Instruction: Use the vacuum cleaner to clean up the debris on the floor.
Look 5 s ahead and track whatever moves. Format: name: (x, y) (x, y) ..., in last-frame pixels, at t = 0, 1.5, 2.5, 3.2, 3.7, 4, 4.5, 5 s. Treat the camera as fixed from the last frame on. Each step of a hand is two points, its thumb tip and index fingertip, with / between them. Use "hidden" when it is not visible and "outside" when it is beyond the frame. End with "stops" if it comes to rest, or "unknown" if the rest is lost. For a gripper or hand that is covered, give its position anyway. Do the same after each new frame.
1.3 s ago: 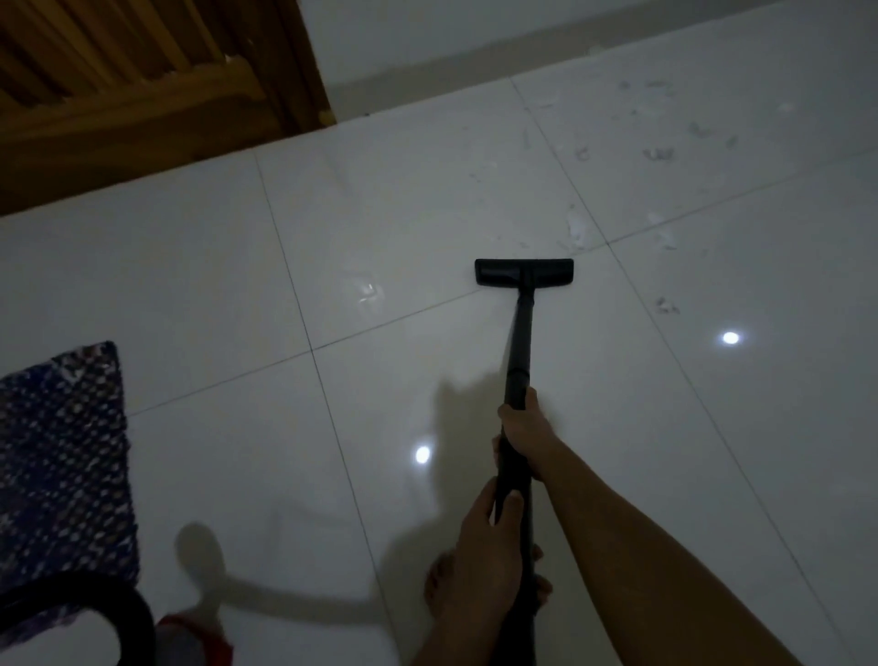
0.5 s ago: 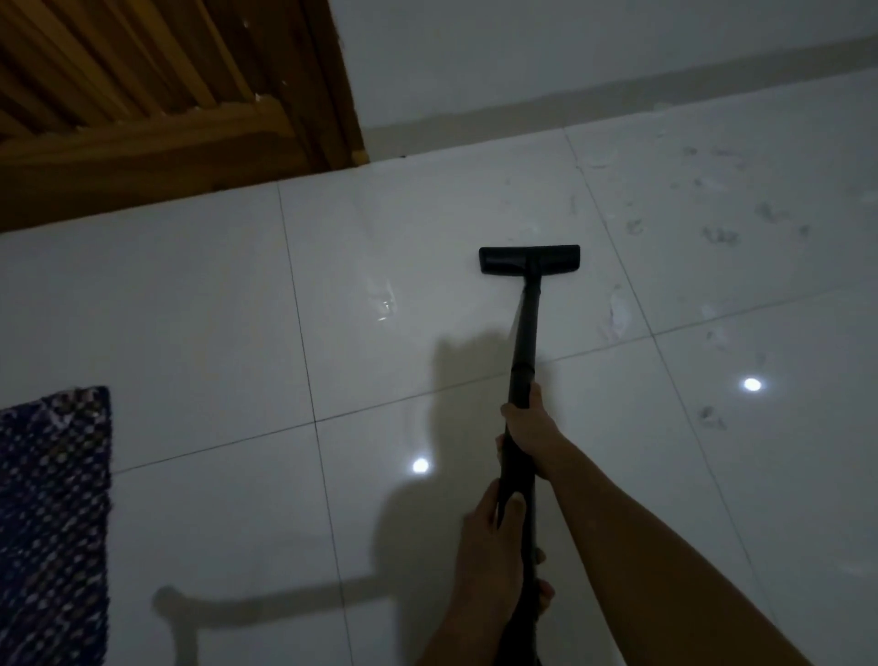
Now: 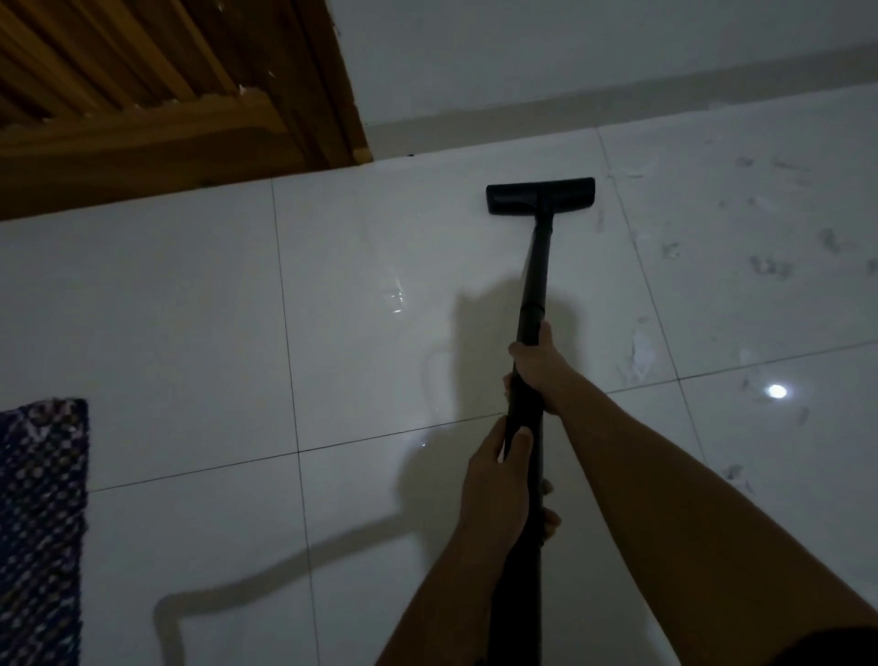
black vacuum extension rod with floor nozzle: (528, 341) outside outside outside outside outside (675, 430) (702, 290)
left hand: (529, 429)/(526, 406) outside outside outside outside outside (709, 569)/(713, 543) (748, 377)/(729, 358)
right hand: (510, 348)/(537, 317) outside outside outside outside outside/(645, 637) (632, 442)/(647, 410) (665, 312)/(681, 286)

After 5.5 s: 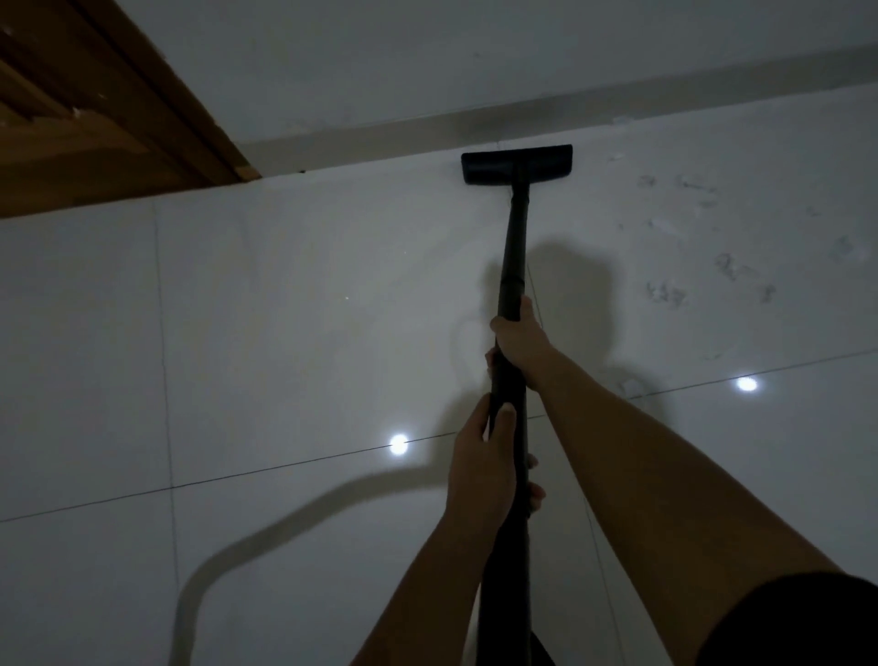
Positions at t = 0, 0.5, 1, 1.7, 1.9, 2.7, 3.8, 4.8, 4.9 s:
black vacuum extension rod with floor nozzle: (510, 310) (430, 342) (465, 299) (417, 616) outside outside outside (642, 475) (658, 444)
left hand: (512, 403)/(521, 395) (413, 447)/(425, 426) (462, 396)/(476, 390) outside outside outside outside (630, 616)/(639, 602) (645, 568)/(652, 553)
right hand: (494, 325)/(519, 295) (420, 355)/(451, 323) (449, 320)/(477, 286) (401, 598)/(443, 545) outside/(441, 629) outside outside (601, 473)/(631, 448) (615, 448)/(647, 421)

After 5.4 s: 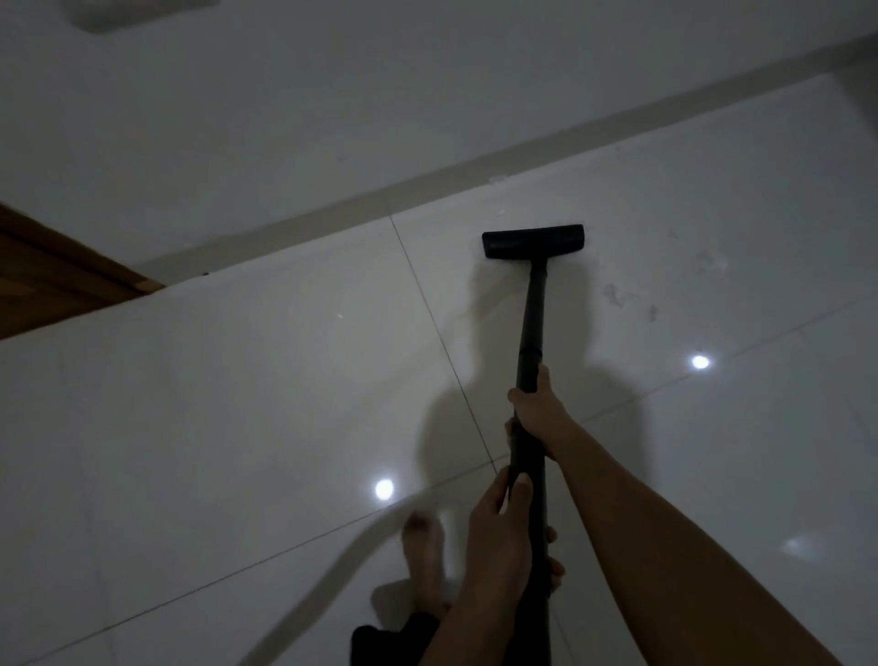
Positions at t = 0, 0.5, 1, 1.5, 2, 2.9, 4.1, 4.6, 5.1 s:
black vacuum extension rod with floor nozzle: (528, 378) (539, 281) (582, 321) (621, 501) (611, 535) (727, 320) (862, 566) outside outside
left hand: (528, 474)/(536, 458) (559, 350)/(553, 343) (627, 404)/(615, 391) (687, 657)/(643, 598) outside/(667, 656) (815, 390)/(816, 382) outside outside outside
right hand: (509, 397)/(532, 363) (521, 309)/(536, 277) (564, 345)/(569, 310) (596, 515)/(596, 465) (584, 541)/(583, 488) (688, 334)/(685, 301) (805, 560)/(798, 504) outside outside

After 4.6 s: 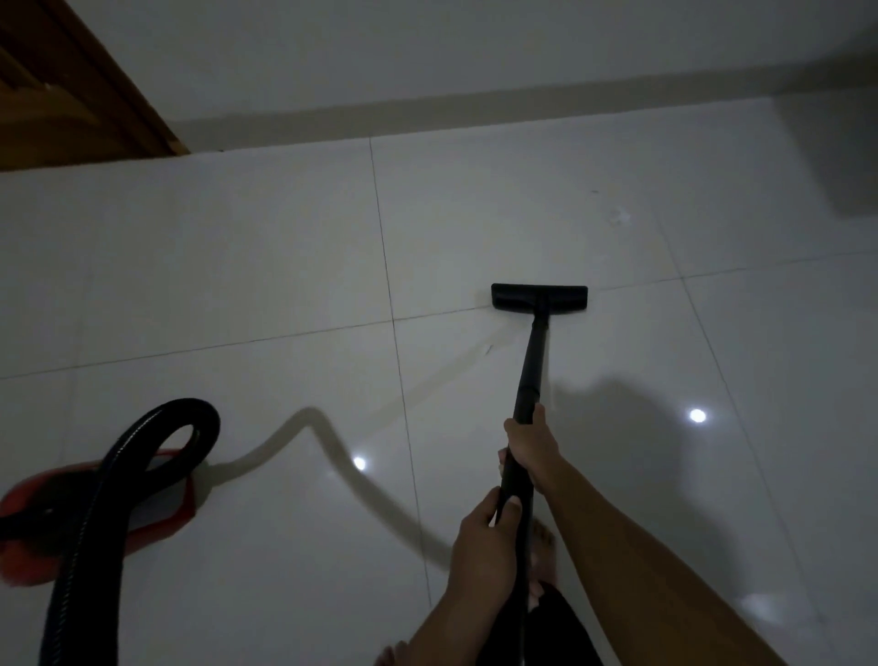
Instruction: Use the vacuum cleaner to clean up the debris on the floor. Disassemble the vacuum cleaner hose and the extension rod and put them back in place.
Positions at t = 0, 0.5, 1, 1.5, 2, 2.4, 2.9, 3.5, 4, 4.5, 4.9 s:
black vacuum extension rod with floor nozzle: (524, 409) (450, 515) (455, 517) (587, 413) (639, 297) (630, 221) (601, 166) (538, 163) (504, 150) (434, 177) (377, 193)
black ribbed vacuum hose: (137, 442) (49, 516) (50, 526) (199, 452) (314, 371) (326, 318) (341, 258) (356, 194) (314, 155) (236, 137) (175, 130)
left hand: (516, 490)/(536, 484) (412, 635)/(428, 637) (428, 645)/(450, 632) (596, 495)/(606, 478) (657, 337)/(649, 333) (641, 251)/(631, 253) (611, 182)/(607, 191) (534, 156)/(538, 154) (490, 140)/(483, 149) (439, 145)/(393, 151) (341, 167)/(282, 187)
right hand: (507, 427)/(530, 401) (438, 521)/(467, 488) (442, 524)/(474, 489) (565, 431)/(583, 404) (615, 323)/(625, 309) (612, 248)/(620, 238) (585, 191)/(601, 179) (539, 167)/(546, 164) (496, 178)/(481, 155) (454, 180)/(444, 161) (395, 219)/(387, 194)

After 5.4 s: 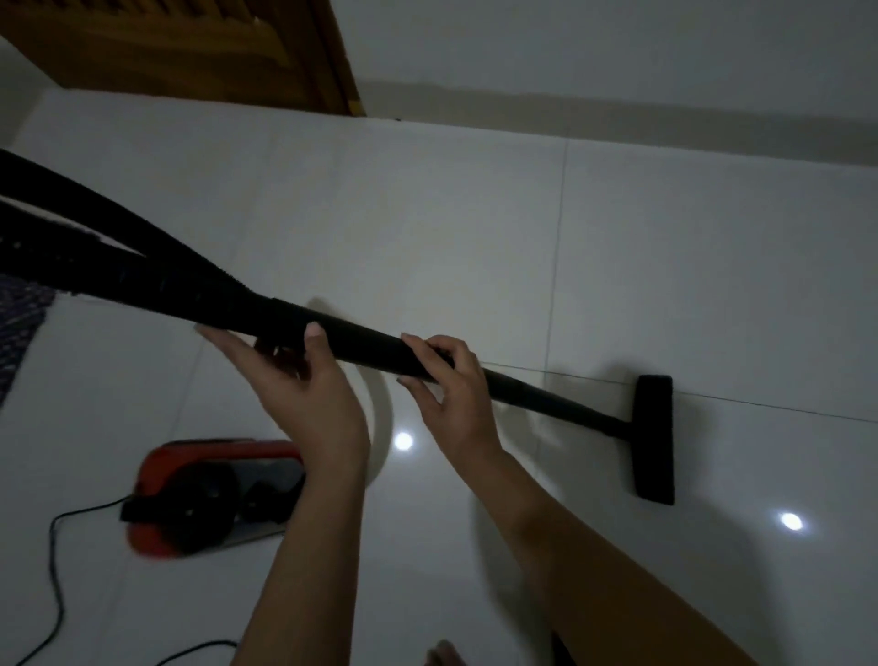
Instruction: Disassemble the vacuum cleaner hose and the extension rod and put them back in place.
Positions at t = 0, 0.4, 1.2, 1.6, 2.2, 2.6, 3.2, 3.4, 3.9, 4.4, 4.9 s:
black vacuum extension rod with floor nozzle: (381, 352) (200, 439) (222, 421) (294, 360) (328, 308) (313, 301) (306, 300) (303, 301) (307, 305) (307, 314) (300, 322)
black ribbed vacuum hose: (103, 216) outside (123, 305) (216, 173) (230, 167) (205, 158) (176, 162) (166, 160) (164, 181) (164, 197) (169, 210)
left hand: (321, 323)/(207, 320) (132, 417)/(6, 438) (157, 405)/(67, 409) (214, 328)/(121, 309) (294, 277)/(214, 249) (288, 283)/(212, 251) (277, 286)/(203, 254) (272, 291)/(203, 257) (260, 431)/(257, 418) stops
right hand: (409, 371)/(410, 334) (231, 451)/(221, 415) (273, 354)/(279, 306) (393, 306)/(404, 257) (318, 327)/(352, 233) (314, 316)/(346, 242) (310, 316)/(332, 262) (309, 318)/(329, 264) (312, 325)/(325, 273) (309, 333)/(322, 282) (302, 339)/(315, 290)

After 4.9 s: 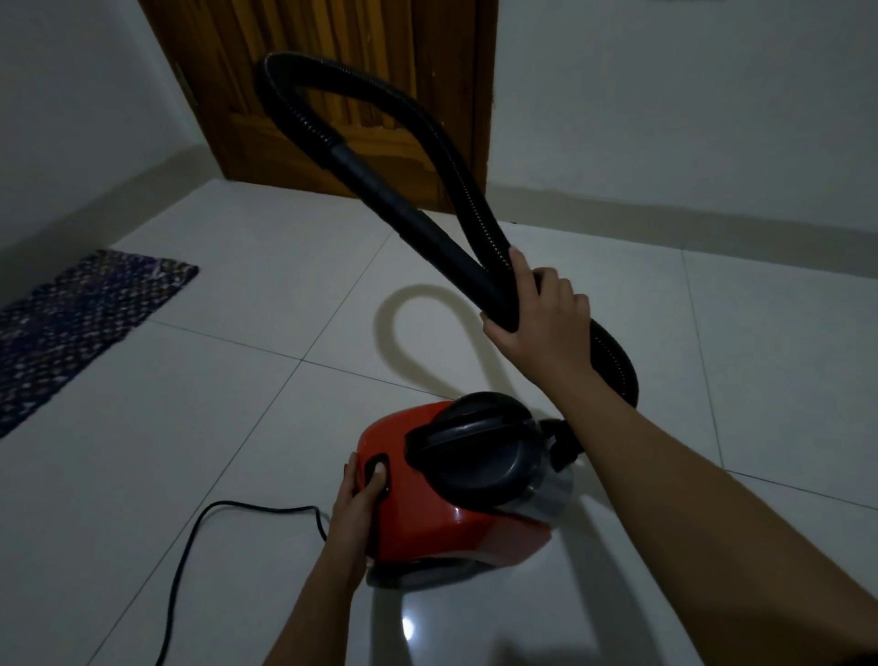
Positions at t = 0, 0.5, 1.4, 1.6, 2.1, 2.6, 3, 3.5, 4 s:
black vacuum extension rod with floor nozzle: (488, 297) (482, 295) (556, 253) (543, 64) hidden outside outside outside outside
red and black vacuum cleaner body: (461, 488) (461, 488) (444, 518) (413, 528) (137, 238) outside outside outside outside
black ribbed vacuum hose: (418, 124) (419, 123) outside outside hidden outside outside outside outside
left hand: (387, 458)/(361, 446) (385, 457)/(357, 449) (483, 462)/(494, 410) (447, 398)/(452, 330) outside outside outside outside outside
right hand: (486, 318)/(519, 258) (480, 319)/(514, 260) (556, 288)/(596, 197) (533, 120)/outside unknown

